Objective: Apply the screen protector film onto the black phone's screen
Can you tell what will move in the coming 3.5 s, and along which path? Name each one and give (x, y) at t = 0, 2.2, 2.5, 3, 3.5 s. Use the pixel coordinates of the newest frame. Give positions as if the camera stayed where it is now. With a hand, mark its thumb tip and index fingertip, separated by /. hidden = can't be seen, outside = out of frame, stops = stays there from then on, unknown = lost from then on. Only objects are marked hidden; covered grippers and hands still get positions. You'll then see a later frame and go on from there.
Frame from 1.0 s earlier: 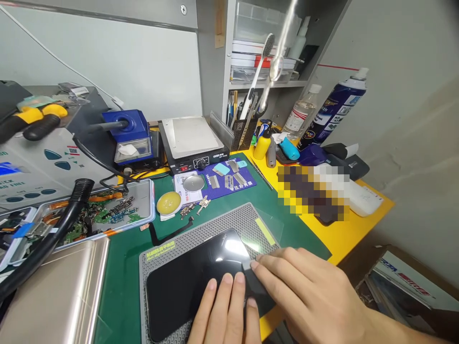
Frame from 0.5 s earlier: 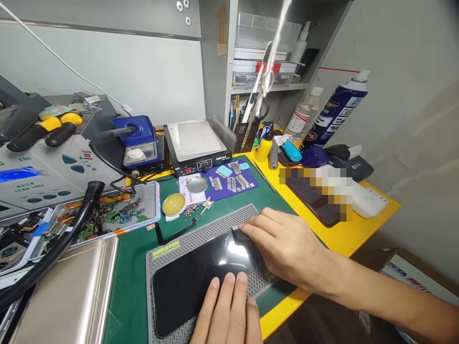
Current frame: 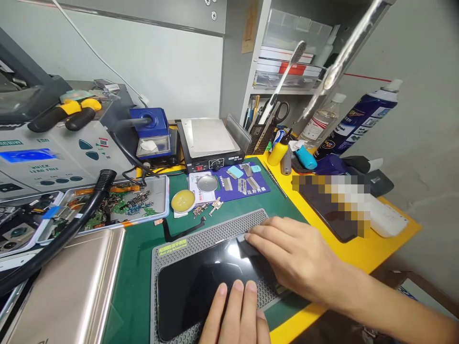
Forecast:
dark squeegee card with grey edge: (247, 247) (220, 262) (172, 281) (210, 264) (152, 301)
left hand: (253, 317)/(258, 315) (251, 333)/(258, 328) (253, 331)/(258, 325) outside outside
right hand: (262, 245)/(246, 241) (244, 262)/(216, 267) (188, 281)/(167, 283) (192, 274)/(223, 271) (150, 313)/(168, 312)

